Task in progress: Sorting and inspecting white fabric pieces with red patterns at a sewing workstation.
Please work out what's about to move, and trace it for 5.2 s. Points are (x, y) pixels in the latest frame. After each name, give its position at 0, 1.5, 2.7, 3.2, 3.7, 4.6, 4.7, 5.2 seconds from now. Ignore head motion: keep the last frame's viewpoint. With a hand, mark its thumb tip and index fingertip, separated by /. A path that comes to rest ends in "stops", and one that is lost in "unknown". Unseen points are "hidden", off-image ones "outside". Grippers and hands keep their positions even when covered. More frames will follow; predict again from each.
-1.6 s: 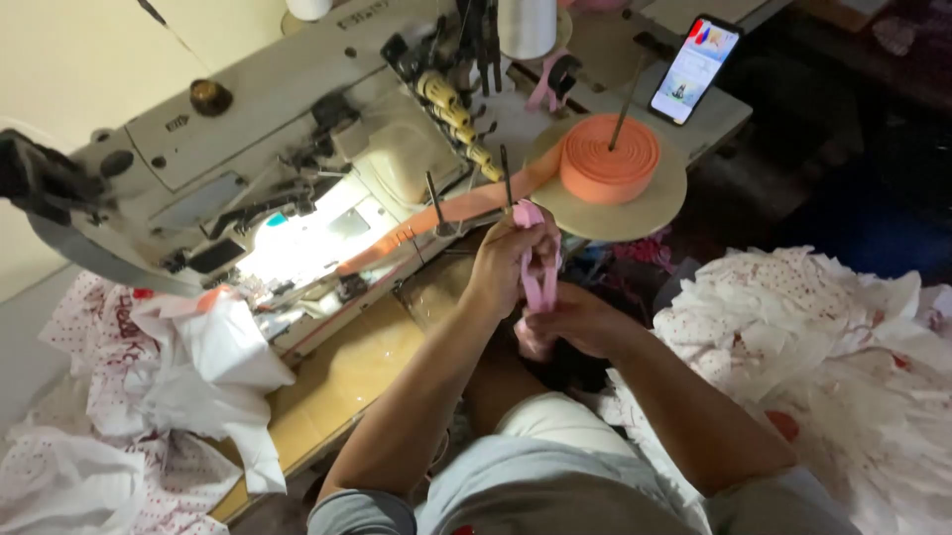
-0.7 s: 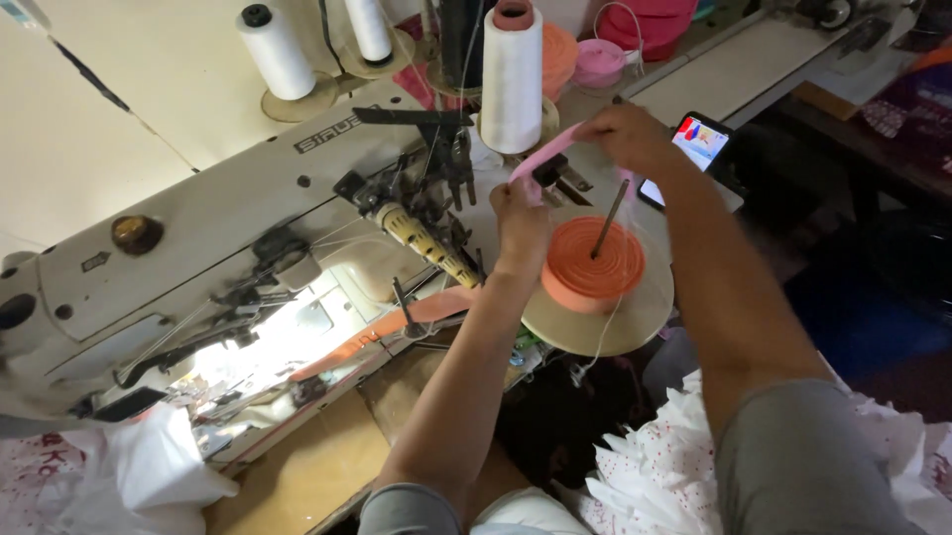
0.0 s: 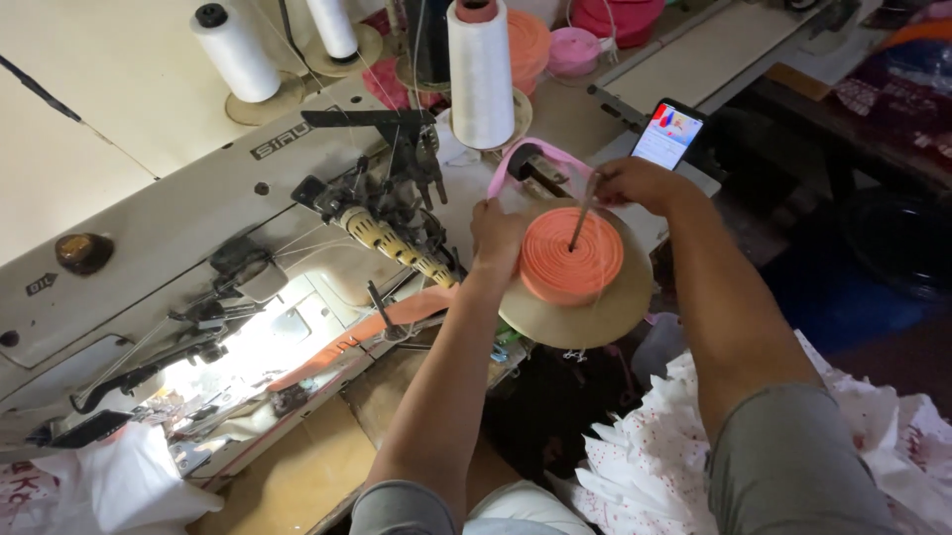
small pale fabric scrap: hidden hidden hidden hidden hidden (585, 383) (583, 388) (565, 390)
left hand: (518, 217)/(489, 201) (639, 522)/(674, 476) (479, 426)/(486, 394) (379, 533)/(396, 497) (381, 532)/(399, 513) (563, 404)/(585, 392) (567, 411)/(584, 391) (561, 399)/(567, 387)
right hand: (598, 192)/(588, 182) (666, 531)/outside (486, 397)/(486, 405) (553, 278)/(559, 275) (567, 273)/(567, 274) (599, 376)/(585, 376) (594, 398)/(591, 383) (729, 463)/(737, 437)

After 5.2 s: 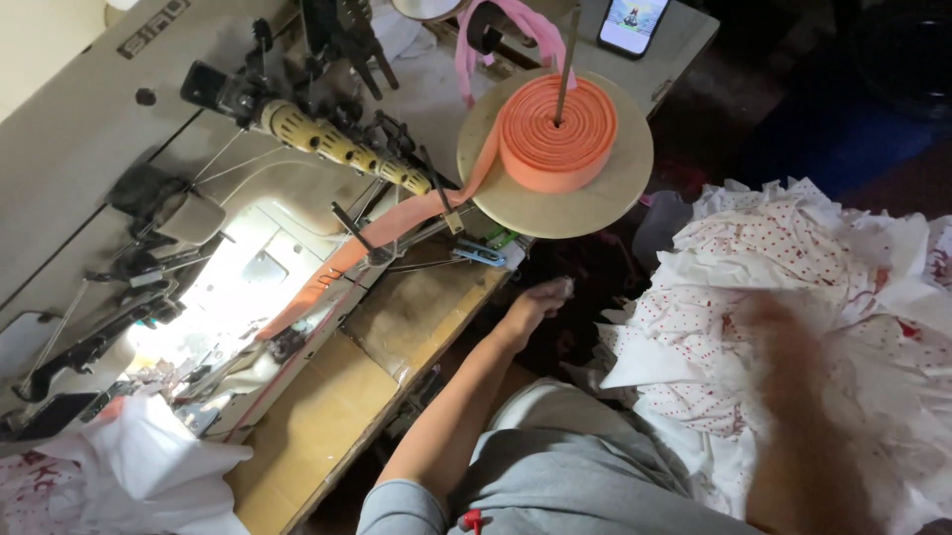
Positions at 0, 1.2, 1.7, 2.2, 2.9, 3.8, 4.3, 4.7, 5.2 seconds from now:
white red-dotted garment with orange trim: (156, 468) (156, 468) (156, 468) (156, 468) (90, 412) outside stops
right hand: (743, 327)/(750, 300) (564, 154)/(559, 156) (599, 192)/(586, 197) (557, 273)/(555, 279) (395, 383)/(393, 388) outside/(210, 521) outside (269, 495)/(216, 480) (280, 511)/(255, 520)

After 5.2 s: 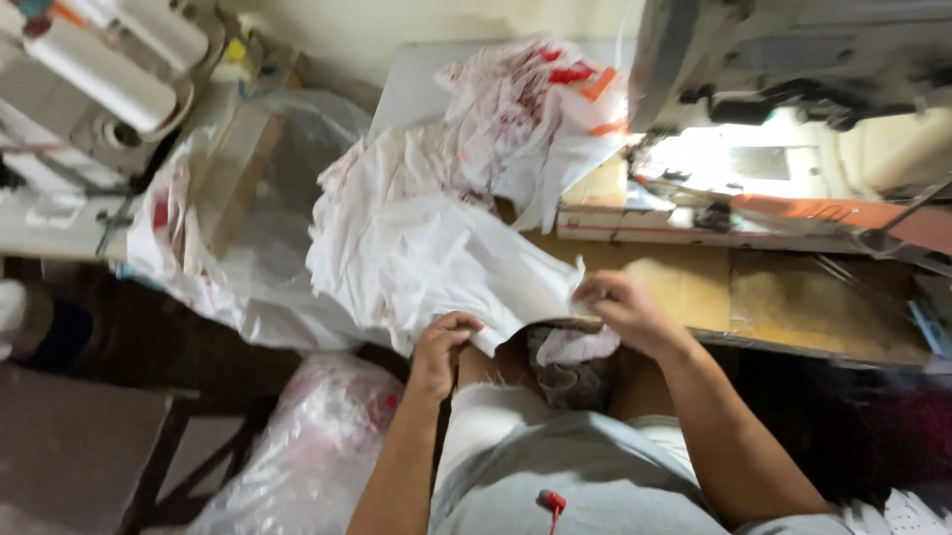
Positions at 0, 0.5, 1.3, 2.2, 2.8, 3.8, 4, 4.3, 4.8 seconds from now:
white dotted garment with red heart print: (483, 282) (576, 250) (604, 277) (607, 212) (607, 235) (590, 243) (574, 216) (567, 181) (574, 134)
left hand: (468, 336)/(480, 326) (592, 194)/(609, 186) (639, 209)/(640, 176) (569, 154)/(561, 122) (594, 300)/(601, 299) (581, 236)/(592, 235) (592, 181)/(593, 163) (610, 206)/(612, 199) (599, 143)/(606, 121)
right hand: (591, 305)/(574, 292) (609, 275)/(606, 257) (650, 296)/(643, 303) (636, 264)/(632, 272) (650, 312)/(631, 283) (639, 251)/(629, 265) (636, 245)/(628, 256) (636, 248)/(631, 258) (632, 221)/(632, 200)

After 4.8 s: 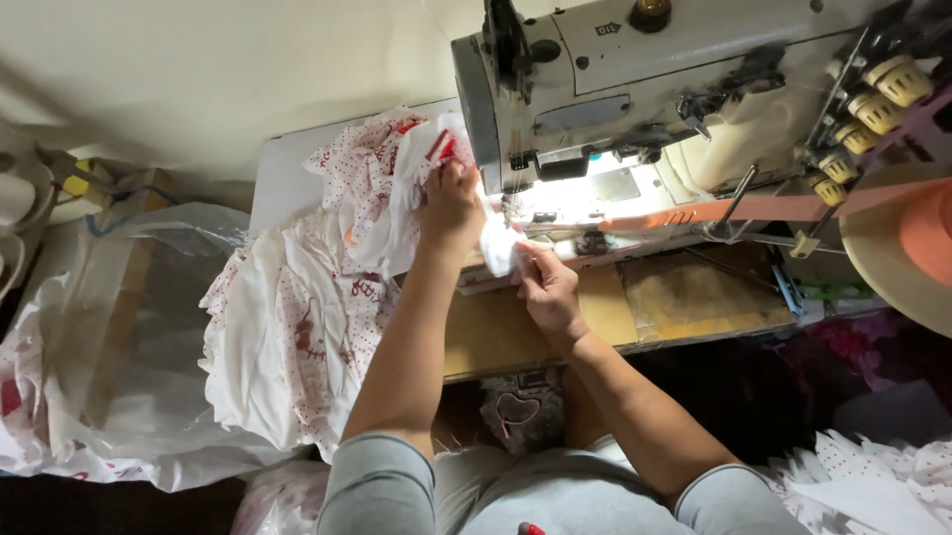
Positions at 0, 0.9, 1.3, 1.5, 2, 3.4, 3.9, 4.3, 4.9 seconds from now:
white dotted garment with red heart print: (446, 193) (497, 318) (437, 354) (382, 330) (454, 280) (490, 281) (485, 282) (454, 256) (426, 205)
left hand: (473, 194)/(474, 172) (493, 306)/(491, 263) (482, 361)/(477, 366) (423, 407)/(432, 391) (510, 242)/(514, 220) (479, 217)/(467, 187) (501, 341)/(502, 326) (435, 233)/(441, 229) (327, 264)/(311, 225)
right hand: (521, 261)/(515, 243) (550, 348)/(545, 350) (480, 325)/(450, 298) (481, 319)/(475, 313) (512, 313)/(507, 311) (536, 325)/(533, 333) (546, 310)/(548, 270) (527, 255)/(517, 245) (433, 273)/(422, 251)

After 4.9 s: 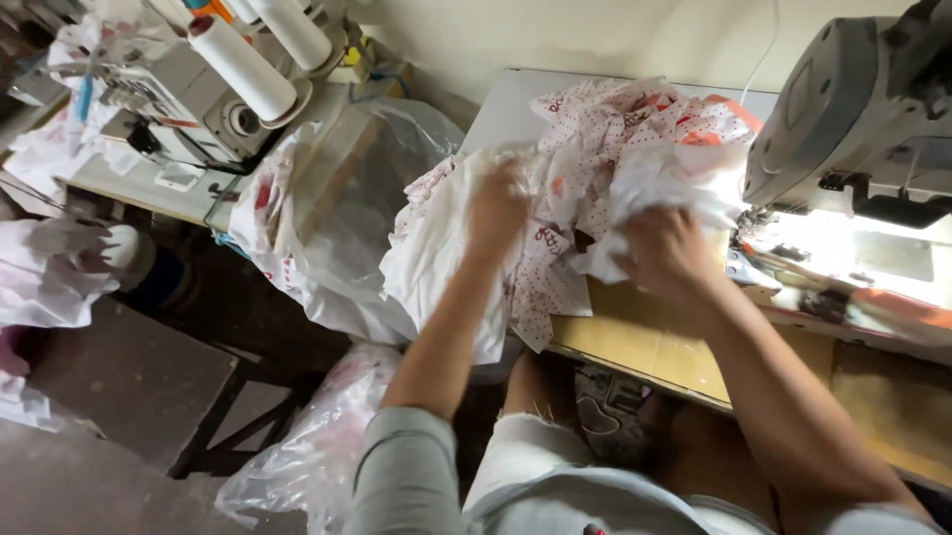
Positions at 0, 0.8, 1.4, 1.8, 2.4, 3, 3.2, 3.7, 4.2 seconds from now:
white dotted garment with red heart print: (669, 186) (706, 155) stops
white dotted garment with red print: (454, 245) (481, 242) (513, 277) (526, 268) (623, 284) (628, 305) (635, 299) (684, 268) (691, 275)
left hand: (532, 201)/(532, 160) (478, 193)/(488, 172) (476, 228)/(481, 196) (460, 191)/(463, 190) (644, 194)/(647, 183) (696, 278)/(716, 253) (721, 270)/(736, 238) (634, 256)/(628, 237) (697, 292)/(709, 268)
right hand: (619, 254)/(620, 228) (516, 216)/(551, 192) (644, 292)/(639, 270) (714, 314)/(717, 290) (687, 366)/(677, 340) (715, 375)/(707, 371) (739, 374)/(730, 387) (712, 348)/(710, 367) (711, 288)/(705, 289)

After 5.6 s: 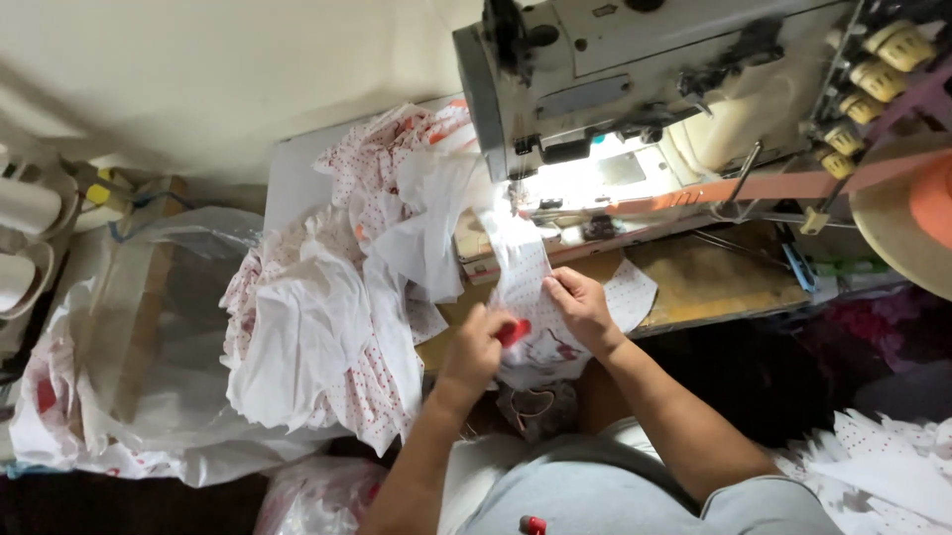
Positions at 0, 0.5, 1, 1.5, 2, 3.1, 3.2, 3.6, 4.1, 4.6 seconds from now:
white dotted garment with red print: (513, 282) (471, 266) (472, 239) (447, 169) (507, 302) (469, 294) (475, 299) (470, 296) (477, 301) (504, 300)
left hand: (493, 347)/(519, 329) (473, 214)/(470, 208) (496, 225)/(500, 202) (451, 173)/(459, 157) (501, 307)/(496, 265) (513, 245)/(526, 226) (507, 252)/(519, 234) (512, 254)/(503, 225) (503, 259)/(504, 222) (528, 235)/(513, 202)
right hand: (547, 279)/(543, 291) (544, 271)/(540, 279) (537, 265)/(539, 234) (531, 259)/(523, 235) (539, 346)/(527, 333) (501, 298)/(502, 283) (509, 283)/(509, 251) (525, 267)/(520, 253) (538, 282)/(529, 276) (575, 288)/(575, 292)

